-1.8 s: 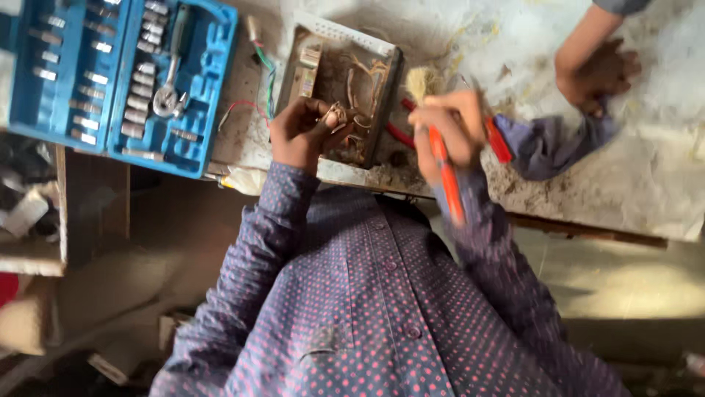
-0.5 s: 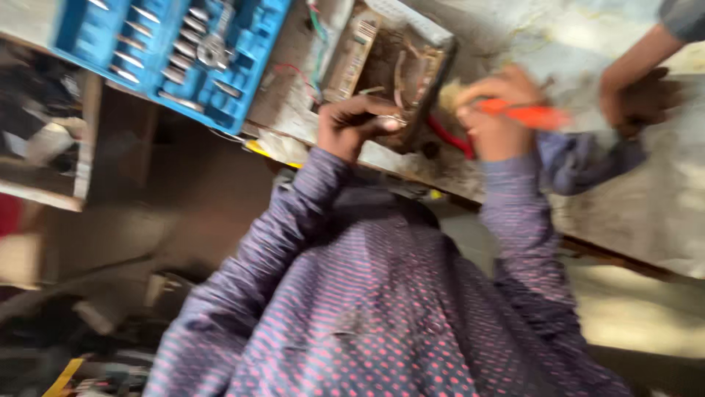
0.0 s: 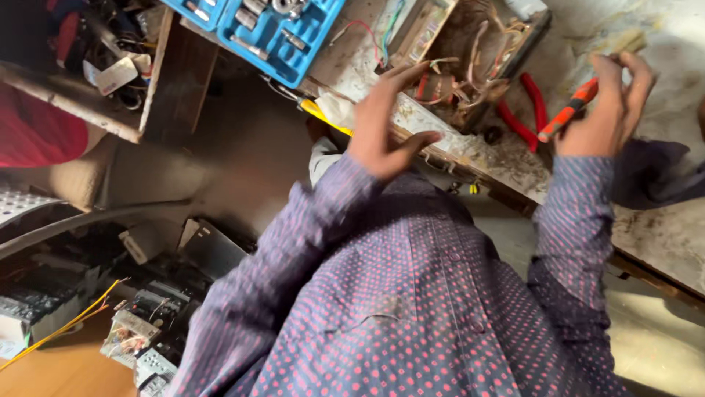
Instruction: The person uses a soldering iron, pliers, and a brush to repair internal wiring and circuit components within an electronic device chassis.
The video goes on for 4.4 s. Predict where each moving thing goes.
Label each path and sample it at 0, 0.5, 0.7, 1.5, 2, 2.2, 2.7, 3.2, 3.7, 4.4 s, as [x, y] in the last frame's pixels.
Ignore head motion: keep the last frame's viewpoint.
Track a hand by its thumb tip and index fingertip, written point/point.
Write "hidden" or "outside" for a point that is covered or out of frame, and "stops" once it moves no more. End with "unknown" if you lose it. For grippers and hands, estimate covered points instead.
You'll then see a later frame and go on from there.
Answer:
orange-handled paint brush: [587, 90] [601, 112] stops
yellow soldering iron: [311, 107] [306, 110] [303, 123] [703, 178] [689, 217] [690, 205] [684, 201] [662, 200] [660, 202] [664, 188]
small metal potentiometer with wires: [491, 90] [491, 90] [491, 90] [491, 90] [480, 107] [476, 114] [493, 135] [493, 134] [492, 131] [490, 128]
left hand: [418, 130]/[401, 91] [300, 112]/[316, 116] [294, 135]/[310, 139] [546, 111]/[536, 75] [477, 117]/[474, 106] [482, 120]/[479, 107] [492, 141]/[491, 135] stops
right hand: [588, 100]/[588, 71] [594, 158]/[594, 146] [589, 154]/[583, 148] [694, 260]/outside outside outside outside outside/[699, 227] outside/[698, 237] outside/[704, 227]

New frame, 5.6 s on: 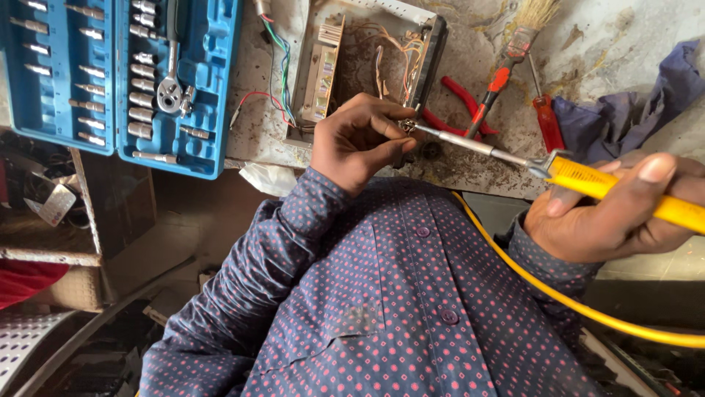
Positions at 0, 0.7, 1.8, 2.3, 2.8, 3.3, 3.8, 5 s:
yellow soldering iron: [560, 171] [555, 167] [536, 180] [543, 174] [616, 182] [550, 194] [538, 221] [509, 196]
left hand: [408, 145]/[404, 141] [405, 148]/[402, 142] [402, 147]/[393, 138] [395, 131]/[391, 121] [394, 128]/[394, 114] [384, 129]/[385, 123] [379, 156]/[392, 134] [384, 139]/[389, 133]
right hand: [666, 162]/[627, 181] [654, 147]/[626, 173] [626, 172]/[620, 181] [638, 164]/[618, 181] outside/[672, 213] [639, 245]/[598, 224] [621, 249]/[595, 240] [554, 208]/[558, 211]

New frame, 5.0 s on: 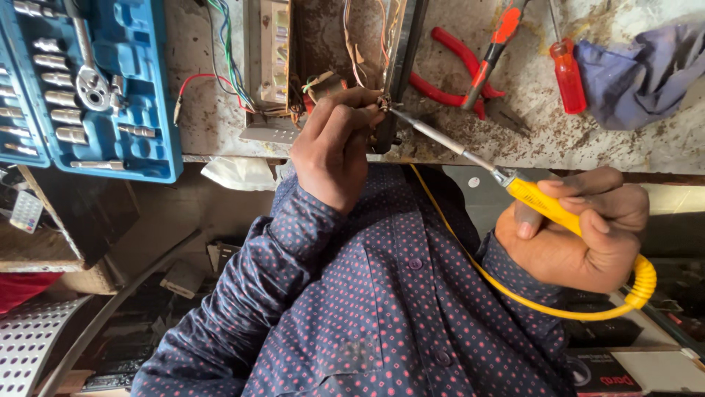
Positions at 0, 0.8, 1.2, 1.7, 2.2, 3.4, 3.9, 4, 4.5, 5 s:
yellow soldering iron: [521, 189] [519, 188] [516, 179] [541, 196] [486, 66] [554, 24] [550, 22] [546, 21] [543, 17] [601, 220]
small metal potentiometer with wires: [383, 104] [383, 97] [381, 96] [386, 99] [386, 110] [420, 92] [420, 91] [420, 93] [406, 92] [393, 83]
left hand: [365, 117]/[370, 112] [368, 114]/[366, 106] [367, 110]/[362, 98] [362, 101]/[357, 92] [354, 100]/[347, 92] [394, 113]/[389, 83] [395, 107]/[407, 74] [397, 109]/[413, 71] [386, 96]/[386, 92] [375, 91]/[378, 85]
right hand: [578, 206]/[583, 211] [600, 216]/[580, 224] [605, 211]/[585, 205] [627, 231]/[606, 225] [409, 131]/[415, 105] [451, 89]/[449, 81] [442, 89]/[452, 78] [440, 91]/[450, 77] [446, 85]/[449, 66] outside/[691, 278]

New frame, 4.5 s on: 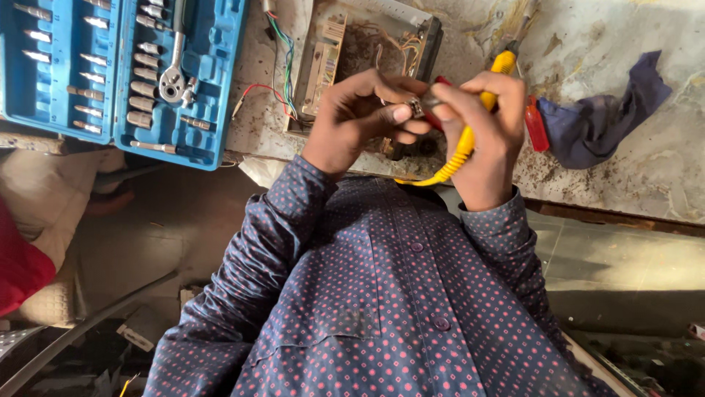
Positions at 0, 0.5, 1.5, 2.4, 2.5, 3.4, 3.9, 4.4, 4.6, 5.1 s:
yellow soldering iron: [503, 63] [550, 198] [533, 183] [535, 179] [535, 178] [534, 183] stops
small metal potentiometer with wires: [416, 107] [408, 100] [406, 100] [404, 102] [403, 102] [407, 104] stops
left hand: [403, 109]/[402, 107] [396, 104]/[398, 101] [396, 106]/[396, 103] [391, 106]/[393, 100] [391, 107]/[394, 101] [394, 109]/[408, 90] [395, 110]/[399, 97] stops
right hand: [444, 103]/[447, 89] [650, 234]/[610, 235] [548, 197]/[598, 202] [585, 193]/[660, 178] [591, 194]/[657, 175] [585, 195]/[643, 180] [600, 191]/[645, 181] [603, 193]/[637, 177] [605, 196]/[641, 179] [607, 191]/[623, 171]

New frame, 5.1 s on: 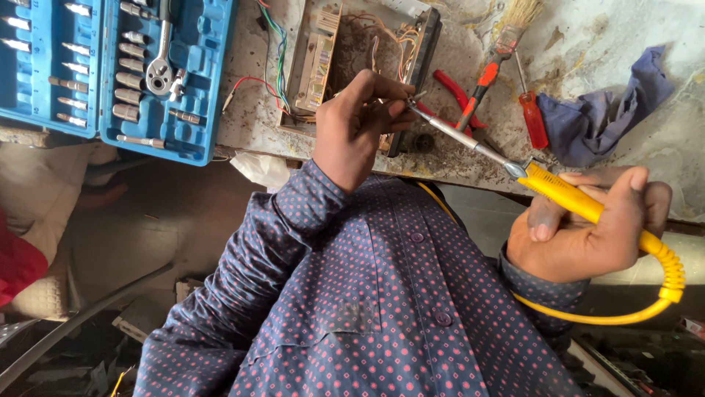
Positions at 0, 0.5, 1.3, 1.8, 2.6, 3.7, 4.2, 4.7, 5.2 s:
yellow soldering iron: [533, 176] [532, 178] [527, 180] [563, 171] [470, 79] [539, 149] [513, 199] [496, 196] [485, 200]
small metal potentiometer with wires: [410, 101] [412, 112] [406, 113] [411, 118] [414, 121] [406, 113] [407, 110] [403, 102] [400, 93]
left hand: [395, 103]/[404, 94] [396, 102]/[397, 97] [389, 108]/[386, 89] [396, 115]/[393, 90] [393, 119]/[391, 112] [389, 106]/[394, 108] [392, 108]/[399, 100] [389, 108]/[396, 98] [390, 107]/[391, 100]
right hand: [611, 183]/[629, 162] [620, 186]/[620, 170] [624, 185]/[600, 186] [655, 189]/[624, 192] [428, 116]/[439, 117] [574, 186]/[561, 181] [556, 233]/[551, 238] [538, 240]/[528, 220] [520, 240]/[516, 227]

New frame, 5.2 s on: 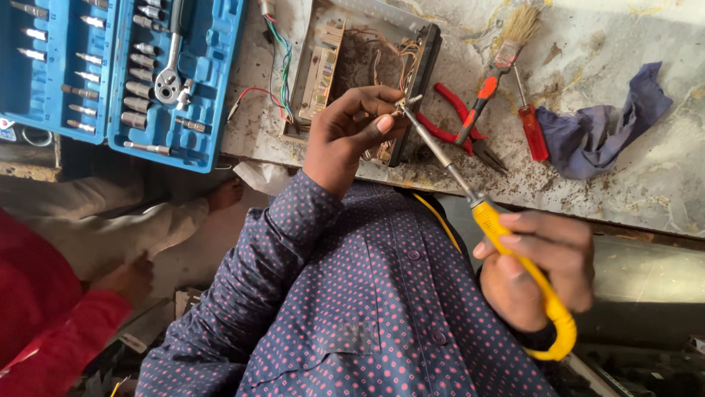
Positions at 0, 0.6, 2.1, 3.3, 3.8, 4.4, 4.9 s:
yellow soldering iron: [486, 215] [511, 191] [506, 205] [511, 209] [504, 202] stops
right hand: [522, 255]/[517, 242] [552, 219]/[541, 209] [574, 238]/[544, 230] [589, 247]/[548, 245] [578, 236]/[539, 235] [570, 232]/[535, 231] [572, 230]/[538, 232]

